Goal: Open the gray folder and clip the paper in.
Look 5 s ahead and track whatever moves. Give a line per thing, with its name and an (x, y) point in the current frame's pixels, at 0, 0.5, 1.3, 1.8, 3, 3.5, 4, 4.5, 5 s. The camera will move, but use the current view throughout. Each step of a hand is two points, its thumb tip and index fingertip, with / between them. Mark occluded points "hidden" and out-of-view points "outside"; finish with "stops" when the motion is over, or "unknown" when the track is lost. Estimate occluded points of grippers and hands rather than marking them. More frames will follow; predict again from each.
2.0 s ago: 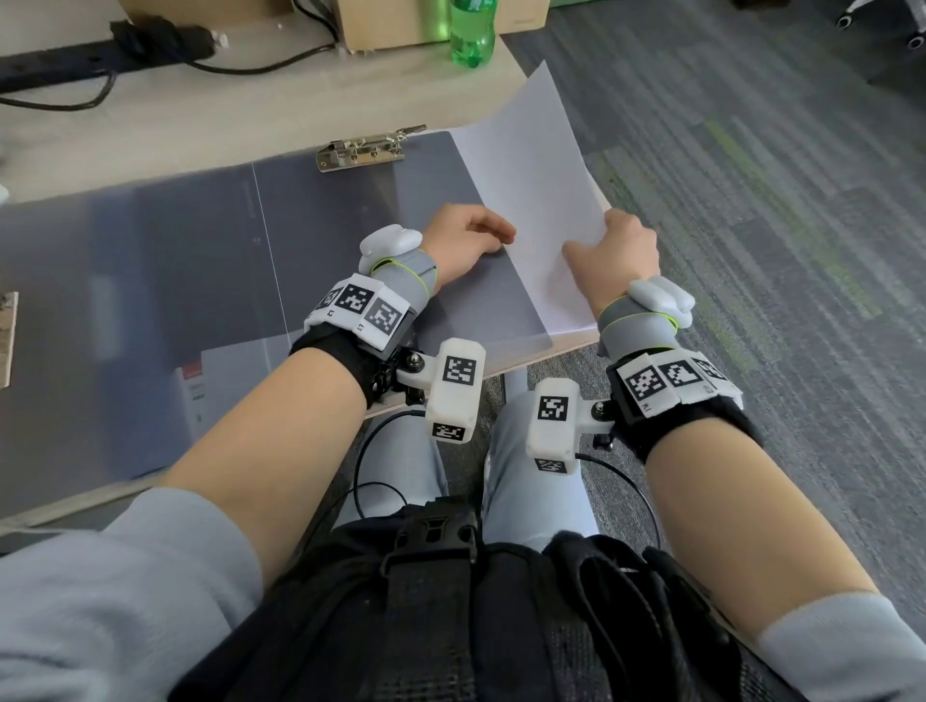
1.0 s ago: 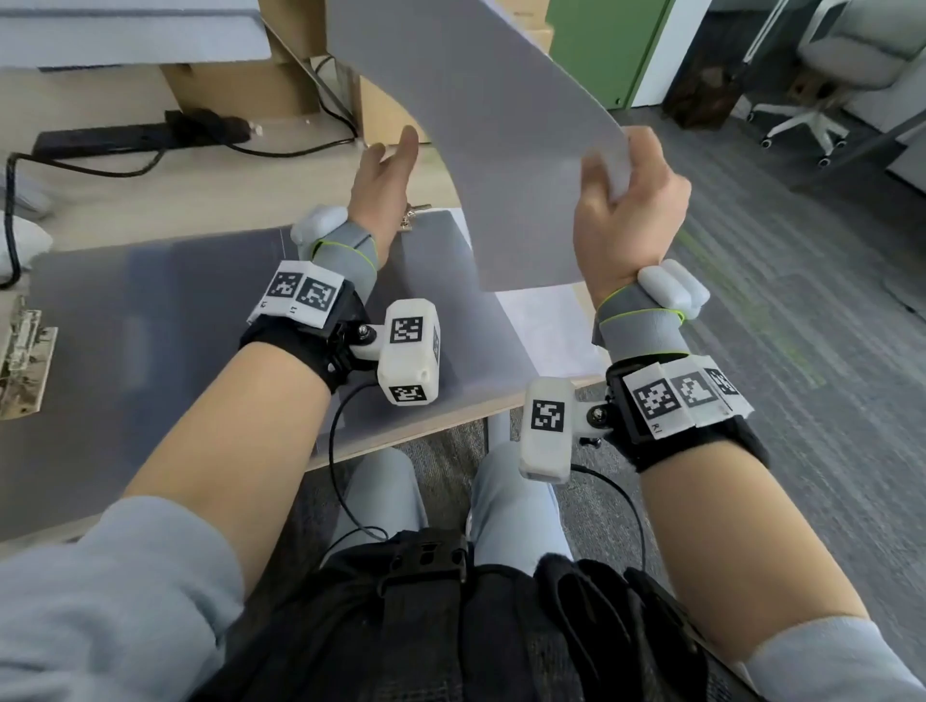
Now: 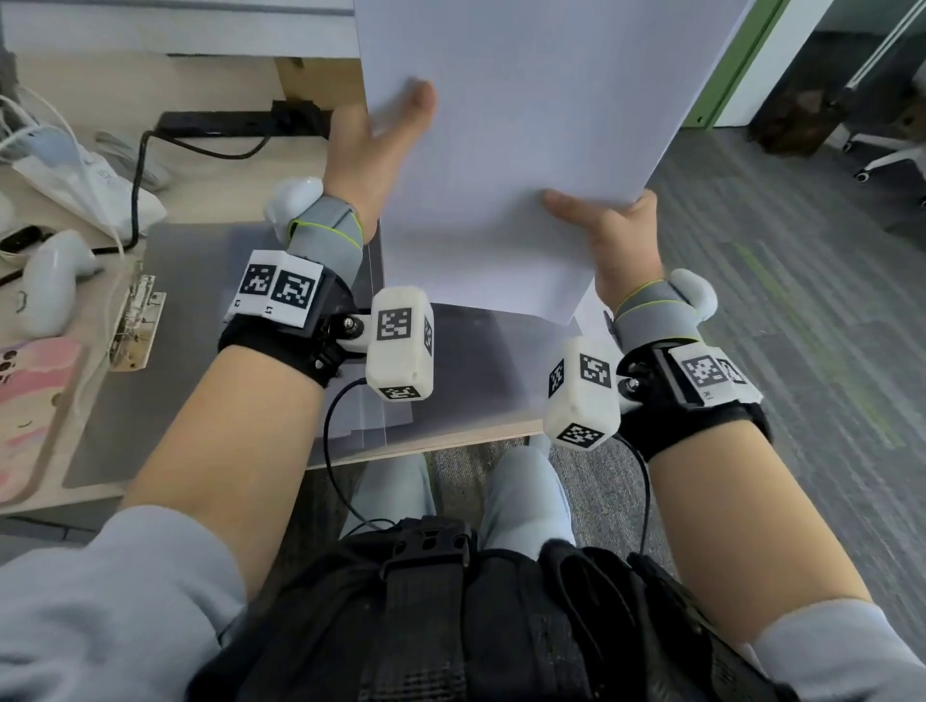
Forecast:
white paper sheets: (514, 145) (506, 155) (471, 313) (466, 322) (461, 302) (460, 306) (455, 299) (437, 277) (430, 281)
left hand: (430, 88)/(433, 94) (454, 144)/(441, 134) (392, 274)/(402, 272) (389, 279)/(403, 286) (390, 257)/(386, 251) (384, 259)/(378, 233) (427, 258)/(430, 246) (432, 250)/(431, 241) (432, 251)/(432, 243)
right hand: (542, 209)/(560, 184) (546, 192)/(557, 184) (546, 276)/(556, 257) (550, 290)/(531, 278) (547, 282)/(536, 282) (546, 288)/(534, 289) (509, 254)/(501, 240) (449, 182)/(432, 208) (428, 212)/(438, 202)

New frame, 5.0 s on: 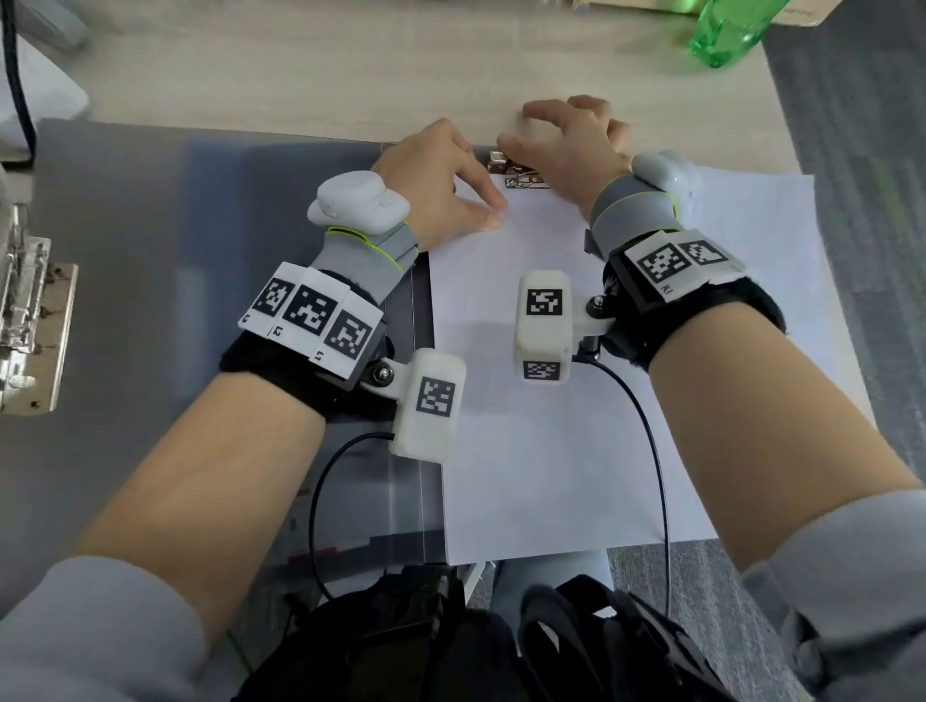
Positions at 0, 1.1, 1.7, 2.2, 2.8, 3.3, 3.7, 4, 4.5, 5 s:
gray clip folder: (408, 321) (408, 321) (408, 321) (408, 321) (408, 321) (408, 321) (408, 321) (408, 321) (408, 321) (378, 415)
white paper sheets: (521, 347) (560, 361) (607, 361) stops
white paper sheets: (760, 261) (760, 261) (760, 261) (743, 298) (766, 301) (857, 263) (794, 96) (526, 108) (422, 67) (324, 244)
left hand: (507, 213)/(508, 196) (538, 265)/(542, 216) (716, 380)/(721, 347) (706, 382)/(713, 357) (698, 375)/(714, 353) (725, 387)/(726, 323) (623, 125)/(572, 91) (252, 74)/(266, 134) (38, 96)/(111, 72) outside
right hand: (507, 134)/(521, 109) (609, 224)/(629, 181) (785, 391)/(820, 374) (787, 391)/(827, 361) (798, 393)/(813, 393) outside outside (672, 351)/(678, 315) (484, 270)/(507, 238) (371, 308)/(419, 282)

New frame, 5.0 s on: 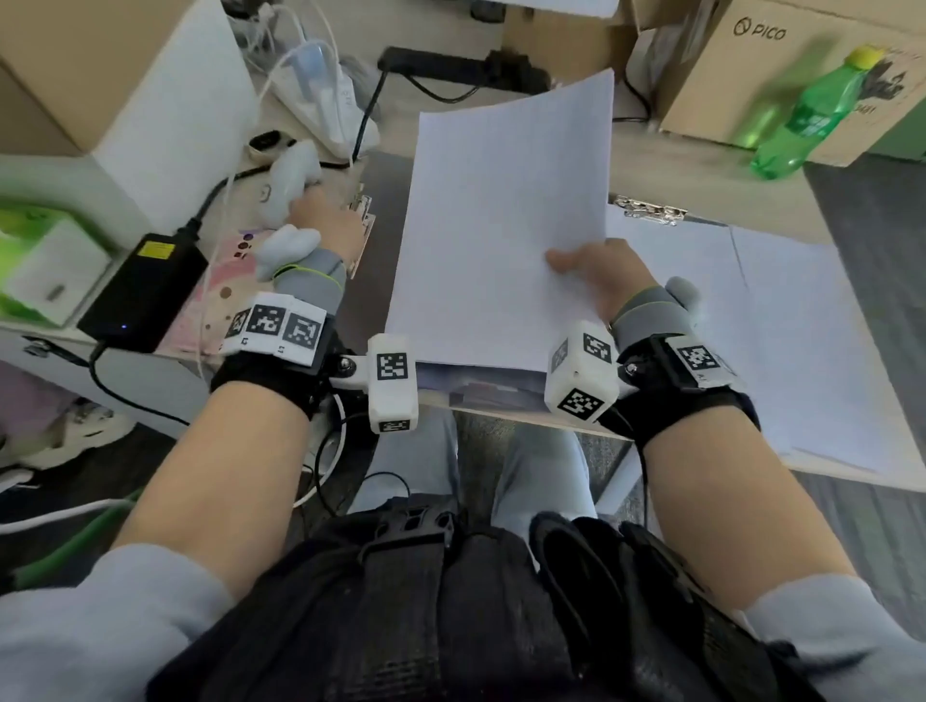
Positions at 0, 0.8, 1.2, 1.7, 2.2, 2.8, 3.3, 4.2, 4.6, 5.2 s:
gray clip folder: (485, 384) (607, 243) (608, 251) (607, 229) (602, 233) (602, 233) (602, 244) stops
white paper sheets: (503, 232) (497, 263) (497, 269) (491, 271) stops
left hand: (339, 209)/(331, 210) (380, 258)/(409, 243) (397, 277)/(412, 253) (395, 284)/(404, 241) (388, 282)/(403, 231) (388, 280)/(404, 223) (407, 208)/(417, 208) (397, 263)/(404, 260) (392, 266)/(407, 262) (392, 272)/(407, 253)
right hand: (545, 253)/(567, 255) (538, 275)/(557, 280) (535, 284)/(555, 287) (565, 275)/(571, 268) (561, 274)/(569, 270) (457, 266)/(468, 223) (446, 270)/(456, 219) stops

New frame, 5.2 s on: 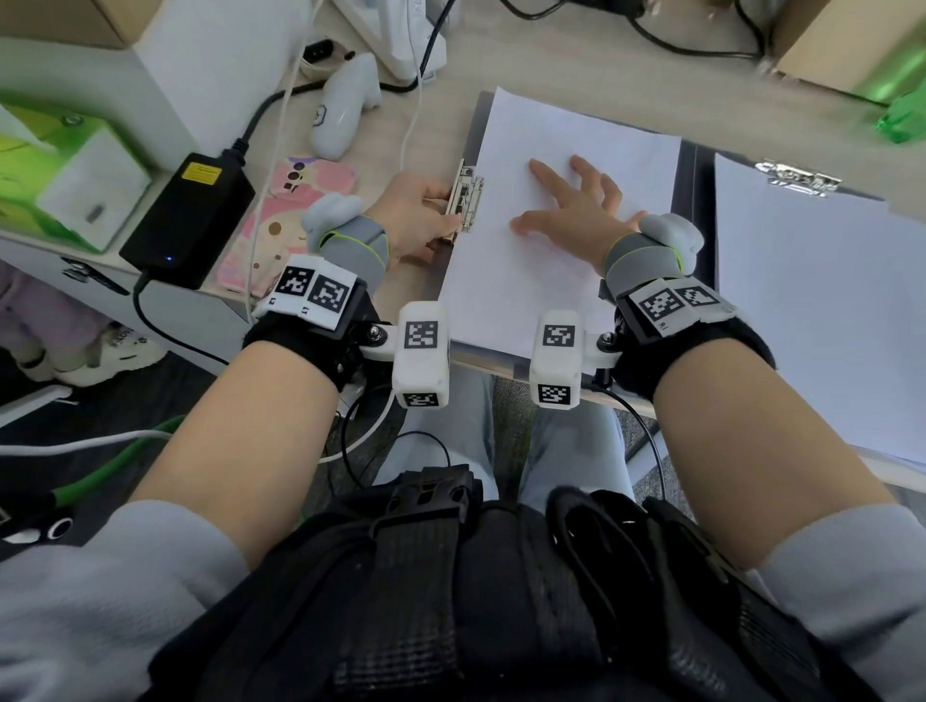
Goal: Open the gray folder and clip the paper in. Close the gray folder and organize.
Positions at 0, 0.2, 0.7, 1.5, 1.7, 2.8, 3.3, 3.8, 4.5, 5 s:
gray clip folder: (697, 210) (697, 210) (691, 202) (814, 216) (897, 223) (739, 223) (680, 251) (688, 238) (705, 164) (644, 219)
gray clip folder: hidden hidden hidden hidden (823, 292) (823, 292) (823, 292) (743, 259) outside outside
left hand: (454, 221)/(471, 201) (451, 221)/(472, 204) (463, 212)/(483, 170) outside (895, 260)/(892, 203) (676, 233)/(693, 221) (563, 263)/(526, 253) (580, 227)/(586, 237) (512, 37)/outside outside
right hand: (517, 223)/(534, 165) (518, 223)/(534, 164) (516, 212)/(529, 171) outside outside (851, 332)/(860, 358) (785, 340)/(798, 341) (791, 334)/(808, 347) (778, 290)/(787, 282) (743, 296)/(749, 280)

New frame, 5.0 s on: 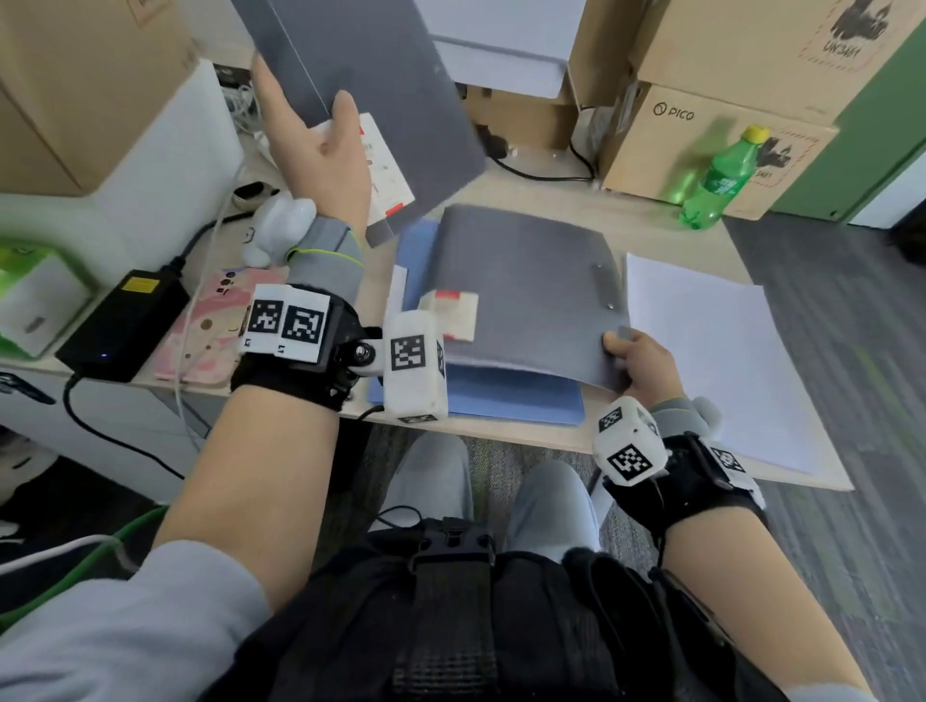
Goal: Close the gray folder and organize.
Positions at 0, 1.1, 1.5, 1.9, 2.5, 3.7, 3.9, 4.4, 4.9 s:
gray clip folder: (524, 294) (444, 262) stops
gray clip folder: (369, 87) (562, 243) (631, 321) (668, 317) (541, 285) (496, 255) (498, 257) (515, 270) (517, 272)
left hand: (344, 105)/(271, 69) (487, 247)/(481, 230) (553, 310)/(542, 308) (554, 309)/(531, 336) (497, 227)/(520, 282) (327, 282)/(328, 286) (324, 289)/(336, 284) (326, 263)/(335, 274) (337, 218)/(355, 241)
right hand: (597, 340)/(600, 329) (643, 311)/(645, 337) (696, 382)/(706, 373) (751, 328)/(764, 315) (533, 197)/(532, 167) (406, 283)/(472, 251) (401, 284)/(474, 254) (404, 284)/(469, 254) (414, 291)/(469, 254)

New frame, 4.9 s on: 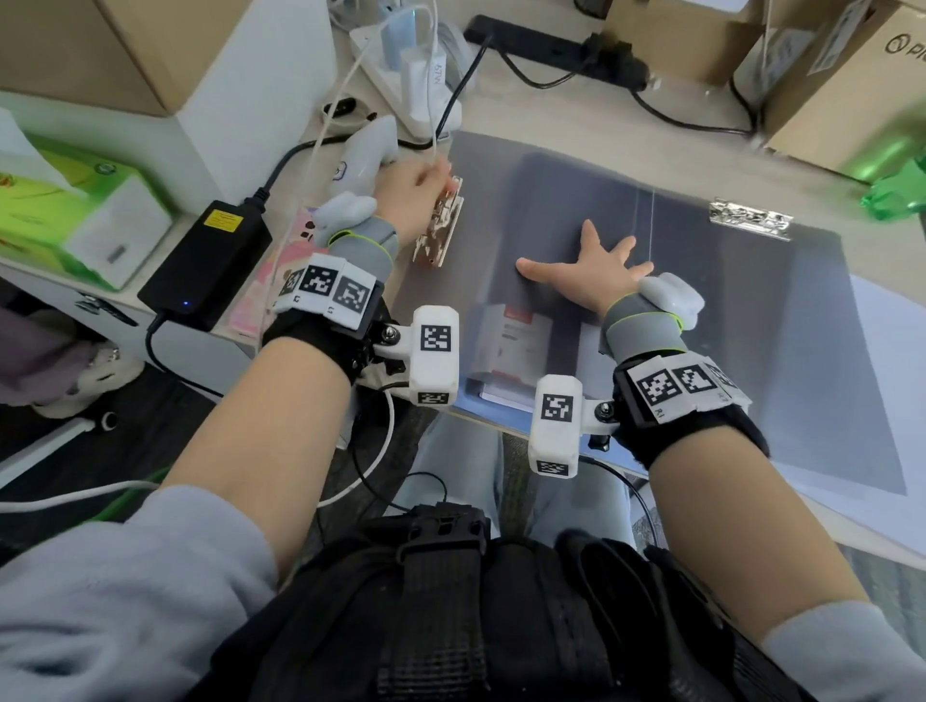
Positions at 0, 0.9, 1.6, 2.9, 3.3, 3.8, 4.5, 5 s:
gray clip folder: (658, 265) (647, 287) (622, 309) (665, 304) (694, 346) stops
white paper sheets: (897, 391) (897, 391) (897, 391) (897, 391) (897, 391) (897, 391) (893, 395) outside
left hand: (443, 163)/(459, 193) (681, 207)/(685, 203) (709, 212)/(708, 209) (791, 218)/(774, 229) (811, 320)/(785, 316) (850, 400)/(857, 398) (849, 416)/(853, 409) (870, 392)/(876, 382)
right hand: (520, 266)/(590, 224) (695, 247)/(709, 255) (686, 253)/(727, 264) (721, 288)/(740, 285) (778, 375)/(842, 369) (921, 496)/outside (919, 496)/outside outside

